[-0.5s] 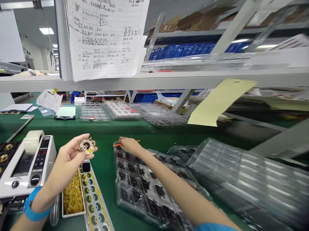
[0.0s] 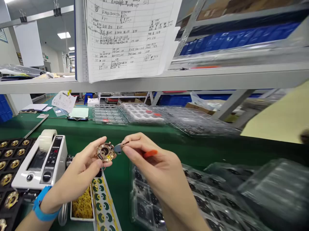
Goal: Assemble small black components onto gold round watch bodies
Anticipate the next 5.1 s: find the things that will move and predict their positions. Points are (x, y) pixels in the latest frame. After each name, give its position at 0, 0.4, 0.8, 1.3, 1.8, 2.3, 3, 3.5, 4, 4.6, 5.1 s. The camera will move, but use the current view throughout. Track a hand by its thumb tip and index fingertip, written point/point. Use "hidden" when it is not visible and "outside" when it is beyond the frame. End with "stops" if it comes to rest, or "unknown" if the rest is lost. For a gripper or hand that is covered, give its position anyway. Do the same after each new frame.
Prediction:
orange plastic pry stick: (149, 153) (139, 154) (138, 154) (127, 157) (126, 152) (135, 186) (131, 178) (131, 181) (130, 182) (143, 171) (135, 175)
gold round watch body: (106, 152) (108, 153) (109, 152) (105, 153) (104, 153) (102, 154) (102, 158) (102, 158) (102, 158) (95, 156) (99, 161)
small black component: (118, 149) (109, 154) (108, 153) (104, 152) (104, 151) hidden hidden hidden hidden hidden hidden
left hand: (102, 157)/(109, 137) (104, 158)/(111, 139) (105, 160)/(112, 141) (108, 152)/(110, 144) (107, 151)/(107, 146) (107, 155)/(101, 156) (105, 160)/(108, 154) (105, 159)/(109, 153) (106, 160)/(109, 160) (106, 153)/(99, 153) (111, 160)/(111, 166)
right hand: (123, 144)/(121, 153) (113, 150)/(114, 159) (114, 150)/(114, 159) (110, 151)/(109, 158) (109, 148)/(111, 156) (113, 161)/(107, 161) (111, 159)/(107, 159) (110, 157)/(107, 157) (112, 157)/(108, 158) (121, 156)/(115, 153) (111, 156)/(106, 161)

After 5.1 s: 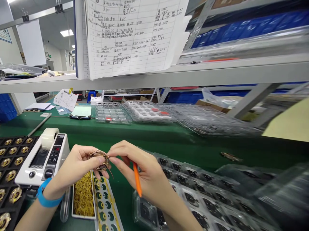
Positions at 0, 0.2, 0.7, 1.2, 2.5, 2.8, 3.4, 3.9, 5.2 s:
orange plastic pry stick: (137, 176) (137, 175) (122, 170) (127, 159) (139, 166) (129, 163) (134, 162) (133, 161) (127, 164)
gold round watch body: (100, 160) (101, 161) (99, 159) (102, 150) (122, 141) (109, 149) (110, 161) (111, 163) (109, 167)
left hand: (112, 159)/(112, 166) (112, 162)/(110, 168) (108, 160)/(103, 165) (96, 150)/(106, 143) (40, 202)/(41, 210) (55, 179)/(55, 195) (104, 166)/(96, 178) (104, 164)/(96, 175) (121, 193)/(121, 163)
right hand: (112, 156)/(107, 160) (111, 155)/(110, 163) (106, 151)/(112, 165) (101, 152)/(103, 162) (116, 165)/(119, 161) (115, 162)/(113, 170) (120, 163)/(118, 171) (119, 161)/(120, 171) (113, 166)/(115, 176)

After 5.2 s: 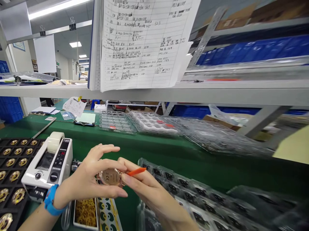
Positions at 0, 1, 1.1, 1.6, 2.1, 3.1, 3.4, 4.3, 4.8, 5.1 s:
orange plastic pry stick: (135, 172) (108, 144) (107, 142) (155, 149) (179, 159) (150, 174) (130, 185) (123, 184) (172, 183) (123, 191)
gold round watch body: (111, 177) (113, 151) stops
gold round watch body: outside outside outside outside (27, 137) (100, 149) (95, 148) (101, 152) (102, 159) (99, 160)
left hand: (129, 200)/(129, 171) (5, 214)/(13, 211) outside (8, 167)/(6, 168) (24, 138)/(23, 136) (95, 149)/(100, 139) (92, 147)/(96, 137) (101, 150)/(103, 141) (113, 159)/(109, 152) (106, 158)/(107, 155)
right hand: (122, 172)/(122, 183) (103, 147)/(106, 146) (103, 145)/(104, 147) (140, 145)/(138, 147) (164, 145)/(150, 163) (127, 164)/(119, 161) (119, 180)/(105, 178) (115, 173)/(102, 168) (149, 164)/(130, 161) (115, 167)/(110, 165)

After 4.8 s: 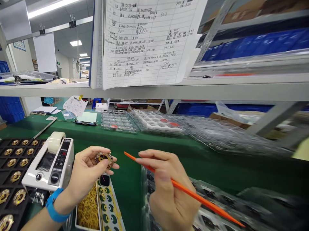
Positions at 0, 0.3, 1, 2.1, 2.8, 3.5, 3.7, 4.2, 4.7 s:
orange plastic pry stick: (181, 187) (126, 195) (141, 175) (137, 186) (133, 181) (121, 187) (121, 182) (119, 182) (163, 157)
gold round watch body: (104, 160) (101, 162) (111, 159) (111, 156) (100, 151) (106, 157) (105, 155) (107, 154) (102, 147)
left hand: (115, 161)/(111, 153) (108, 160)/(110, 156) (114, 168)/(115, 149) (114, 166)/(112, 147) (104, 156)/(100, 139) (110, 166)/(108, 146) (109, 163)/(107, 145) (109, 159)/(104, 142) (107, 152)/(100, 137)
right hand: (155, 167)/(134, 162) (117, 168)/(113, 167) (121, 166)/(123, 178) (122, 170)/(124, 182) (122, 165)/(113, 152) (123, 171)/(105, 151) (121, 169)/(104, 150) (118, 165)/(105, 148) (154, 159)/(157, 156)

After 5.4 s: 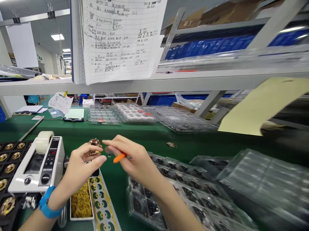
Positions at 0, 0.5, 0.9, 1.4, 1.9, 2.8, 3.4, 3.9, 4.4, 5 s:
orange plastic pry stick: (120, 157) (133, 156) (136, 150) (135, 154) (126, 160) (118, 168) (125, 172) (125, 173) (123, 174) (128, 176)
gold round watch body: (95, 147) (97, 147) (106, 151) (106, 153) (103, 152) (97, 152) (101, 156) (100, 156) (100, 156) (96, 159)
small black component: (109, 155) (107, 148) (108, 152) (106, 153) (103, 153) hidden hidden hidden hidden hidden
left hand: (106, 156)/(105, 153) (104, 152)/(106, 143) (106, 157)/(108, 141) (107, 160)/(111, 143) (107, 156)/(109, 147) (97, 154)/(101, 156) (106, 157)/(106, 149) (103, 159)/(107, 151) (103, 158)/(105, 151) (105, 160)/(97, 159)
right hand: (111, 144)/(99, 144) (110, 144)/(109, 154) (111, 149)/(111, 157) (111, 149)/(111, 158) (108, 150)/(108, 156) (107, 153)/(106, 152) (107, 152)/(105, 154) (107, 156)/(103, 156) (106, 155)/(102, 155) (107, 156)/(104, 163)

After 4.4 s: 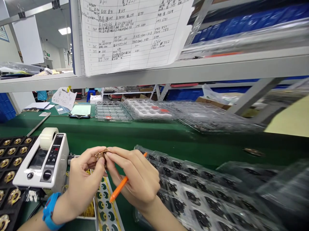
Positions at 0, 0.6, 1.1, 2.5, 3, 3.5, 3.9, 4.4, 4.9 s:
orange plastic pry stick: (127, 178) (132, 181) (133, 174) hidden (142, 163) (141, 162) (138, 161) (136, 159) (129, 160)
gold round watch body: (101, 156) (97, 160) (98, 158) hidden (106, 162) (106, 161) (105, 160) (106, 157) (101, 169)
piece of clear tape: hidden hidden hidden hidden (112, 176) (111, 175) (110, 173) (109, 170) hidden
left hand: (105, 158)/(108, 151) (107, 161)/(99, 159) (109, 157)/(104, 159) (44, 200)/(44, 210) (100, 160)/(96, 177) (100, 161)/(97, 176) (100, 160)/(95, 174) (91, 151)/(94, 154) (116, 188)/(115, 158)
right hand: (109, 156)/(104, 156) (109, 157)/(106, 165) (107, 154)/(117, 170) unknown

